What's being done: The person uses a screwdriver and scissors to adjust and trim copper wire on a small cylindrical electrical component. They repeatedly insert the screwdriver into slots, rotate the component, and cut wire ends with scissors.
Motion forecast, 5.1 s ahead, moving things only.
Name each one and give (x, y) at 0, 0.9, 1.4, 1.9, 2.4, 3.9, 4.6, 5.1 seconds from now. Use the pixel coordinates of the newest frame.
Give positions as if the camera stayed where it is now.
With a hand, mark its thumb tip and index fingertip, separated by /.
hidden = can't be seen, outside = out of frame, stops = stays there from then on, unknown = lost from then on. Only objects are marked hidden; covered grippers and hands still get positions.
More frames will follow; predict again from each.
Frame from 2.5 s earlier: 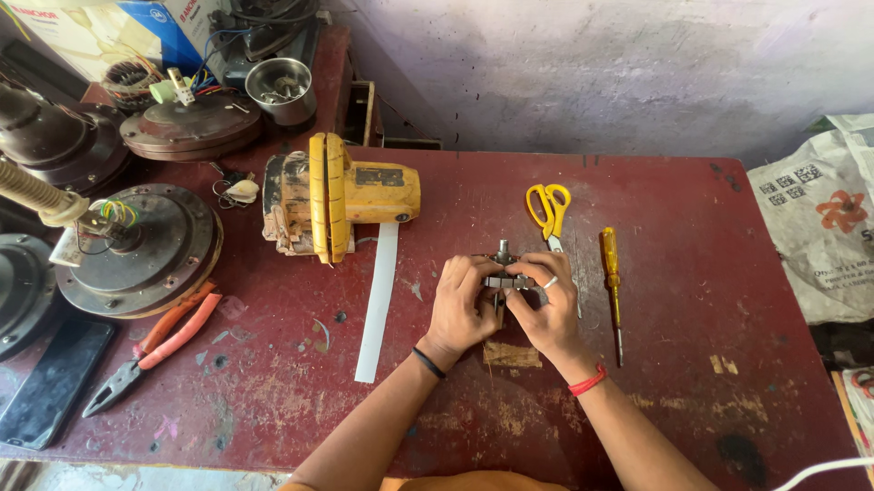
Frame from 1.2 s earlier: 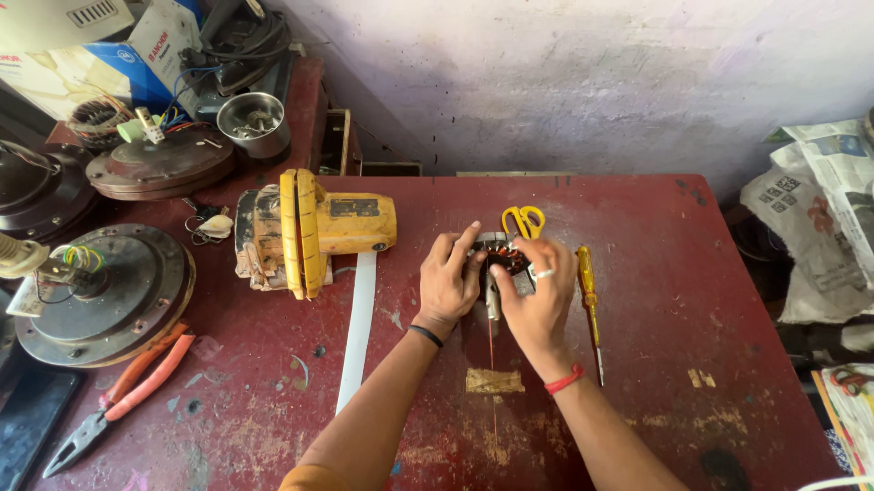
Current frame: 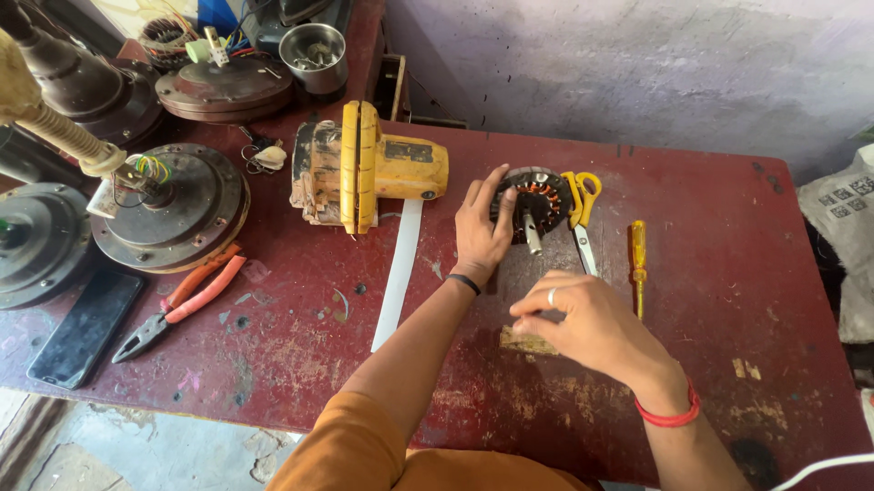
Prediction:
round motor stator with shaft: (530, 202) (541, 215) stops
thin copper wire strand: hidden (566, 295) (576, 337) hidden hidden (576, 342) (576, 341) (554, 278)
left hand: (512, 188)/(506, 167) (523, 206)/(525, 187) (533, 216)/(525, 182) (530, 214)/(517, 193) (522, 207)/(509, 196) (530, 216)/(519, 192) stops
right hand: (518, 329)/(515, 312) (546, 251)/(546, 230) (545, 284)/(541, 282) (530, 314)/(522, 301) (536, 300)/(525, 288) (542, 220)/(556, 206) stops

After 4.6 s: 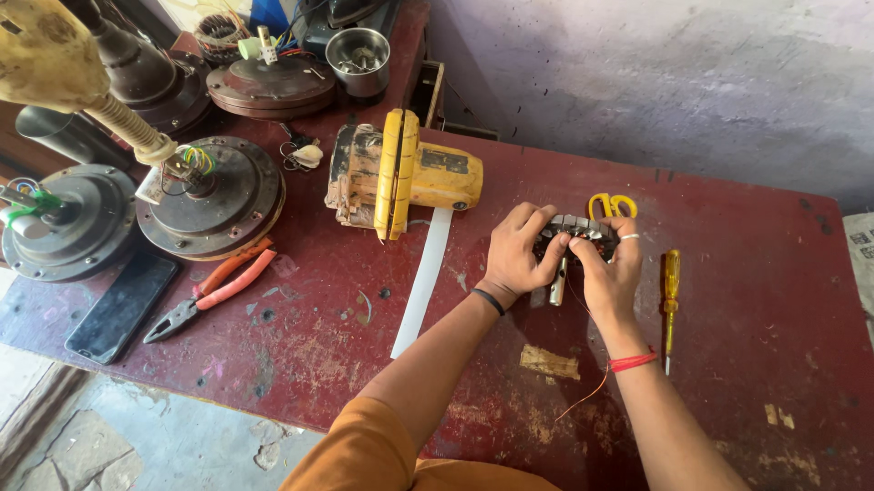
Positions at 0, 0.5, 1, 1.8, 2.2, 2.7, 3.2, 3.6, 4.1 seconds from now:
round motor stator with shaft: (572, 235) (573, 234) (573, 238) (565, 244) (565, 242) (565, 249) (576, 248) (575, 245) (587, 248)
thin copper wire strand: (604, 368) (584, 301) (609, 367) (528, 376) (576, 320) hidden hidden hidden hidden
left hand: (566, 237)/(556, 213) (565, 236)/(557, 212) (555, 247)/(547, 201) (528, 359)/(535, 370) (579, 292)/(540, 296) (544, 289)/(546, 295) (581, 314)/(580, 319) (560, 254)/(568, 266) (573, 233)/(567, 247)
right hand: (576, 240)/(594, 229) (575, 238)/(594, 229) (575, 240)/(583, 221) (571, 250)/(575, 234) (570, 252)/(574, 234) (572, 258)/(576, 239) (586, 254)/(594, 227) (585, 253)/(588, 227) (581, 255)/(598, 233)

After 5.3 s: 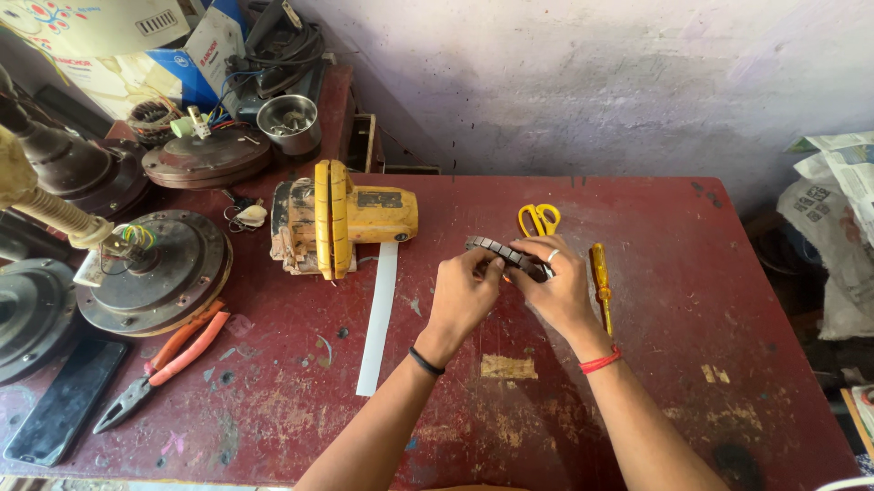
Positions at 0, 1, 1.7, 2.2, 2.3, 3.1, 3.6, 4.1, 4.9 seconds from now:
round motor stator with shaft: (504, 258) (497, 284) (502, 280) (502, 285) (503, 281) (512, 251) (500, 250) stops
yellow screwdriver: (602, 292) (602, 292) (602, 292) (602, 292) (602, 292) (602, 292) (602, 292) (602, 292) (616, 135)
thin copper wire strand: hidden hidden hidden hidden hidden (510, 340) (498, 333) (498, 318) (503, 321)
left hand: (498, 259)/(496, 261) (479, 314)/(486, 304) (472, 323)/(483, 315) (476, 335)/(486, 318) (467, 316)/(455, 269) (506, 243)/(490, 235) (486, 233)/(499, 230) (482, 217)/(495, 216) (486, 228)/(498, 218)
right hand: (512, 271)/(514, 245) (500, 301)/(500, 277) (502, 297)/(506, 275) (502, 301)/(508, 278) (503, 299)/(509, 276) (524, 280)/(564, 246) (512, 292)/(548, 260) (554, 288)/(568, 273) (548, 172)/(555, 161)

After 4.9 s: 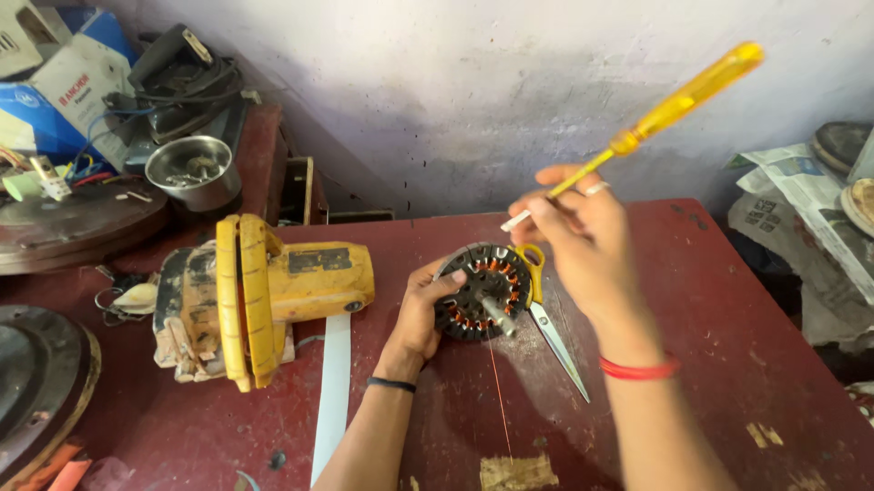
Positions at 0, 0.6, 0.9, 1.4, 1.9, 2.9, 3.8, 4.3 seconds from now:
round motor stator with shaft: (482, 292) (479, 287) (478, 289) (471, 284) (482, 285) (491, 292) (493, 272) (494, 285)
yellow screwdriver: (628, 140) (566, 160) (544, 169) (539, 214) (644, 176) (594, 164) (589, 165) (592, 203)
thin copper wire strand: (500, 398) (494, 386) (492, 387) (488, 386) (494, 388) (505, 380) (503, 388) (501, 379)
left hand: (462, 275)/(474, 259) (457, 269)/(475, 259) (456, 268)/(471, 257) (458, 259)/(467, 257) (479, 267)/(481, 259) (504, 287)/(496, 277) (502, 279)/(494, 254) (506, 297)/(492, 278)
right hand: (541, 197)/(547, 182) (496, 220)/(516, 211) (483, 225)/(503, 219) (470, 249)/(481, 248) (530, 200)/(524, 202) (513, 222)/(519, 220) (523, 212)/(523, 218) (532, 256)/(538, 258)

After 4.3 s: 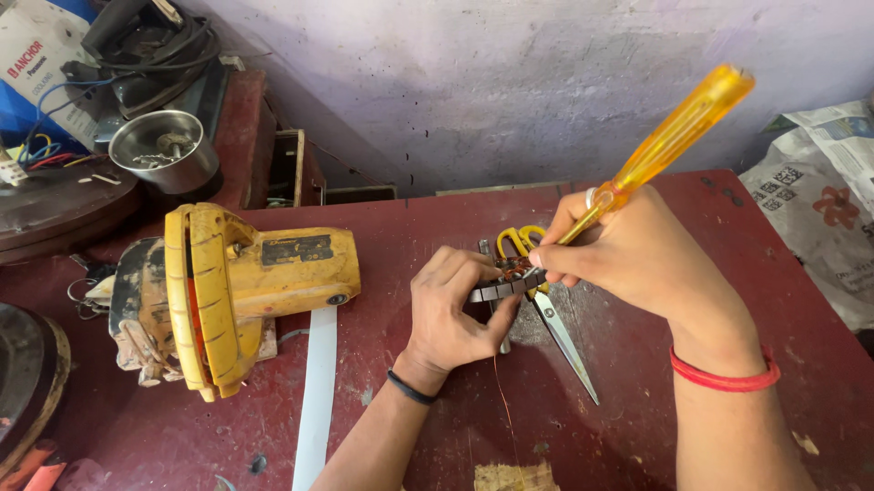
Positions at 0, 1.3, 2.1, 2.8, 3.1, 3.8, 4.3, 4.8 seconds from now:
round motor stator with shaft: (497, 285) (483, 255) (453, 243) (452, 241) (454, 243) (506, 282) stops
yellow screwdriver: (617, 191) (648, 88) (554, 180) (557, 278) (641, 225) (552, 154) (575, 192) (506, 141)
thin copper wire strand: (503, 396) (499, 372) (480, 370) (473, 368) (474, 374) (505, 398) (505, 397) (509, 380)
left hand: (511, 299)/(494, 278) (499, 261)/(484, 233) (469, 245)/(450, 223) (456, 239)/(443, 220) (453, 241)/(442, 224) (509, 287)/(501, 265) (513, 294)/(496, 274) (517, 292)/(510, 264)
right hand: (542, 254)/(550, 256) (569, 168)/(561, 169) (480, 211)/(484, 214) (470, 246)/(478, 245) (536, 208)/(530, 205) (511, 216)/(521, 227) (525, 248)/(520, 246) (503, 211)/(501, 216)

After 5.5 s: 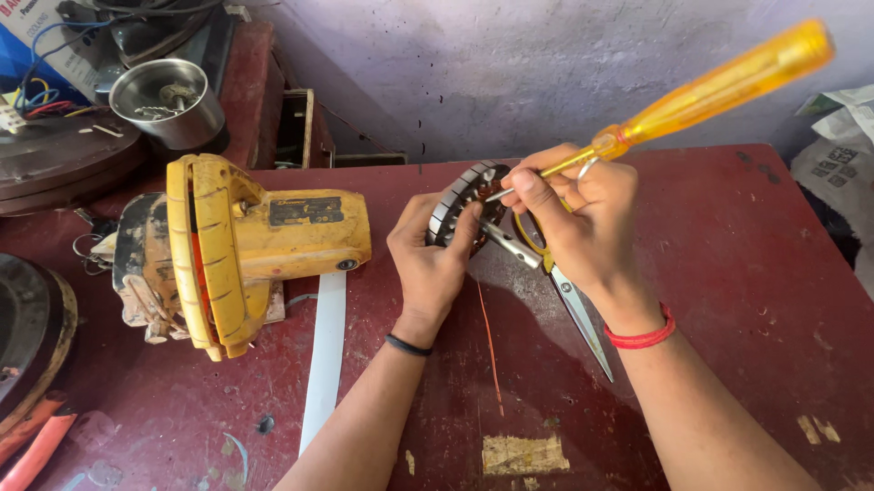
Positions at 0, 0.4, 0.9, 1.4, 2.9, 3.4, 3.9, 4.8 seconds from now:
yellow screwdriver: (615, 142) (575, 168) (588, 156) (631, 165) (596, 218) stops
thin copper wire strand: (489, 341) (485, 341) (481, 335) (477, 346) (462, 299) (449, 368) (448, 368) (518, 362)
left hand: (476, 209)/(461, 192) (470, 206)/(456, 195) (461, 204)/(450, 195) (460, 214)/(457, 199) (450, 196)/(453, 196) (457, 202)/(464, 200) (454, 201)/(462, 202) (492, 218)/(471, 224)
right hand: (521, 171)/(513, 178) (494, 186)/(488, 186) (499, 177)/(492, 179) (630, 221)/(638, 217) (502, 336)/(511, 339) outside (512, 258)/(490, 246) (539, 215)/(533, 206)

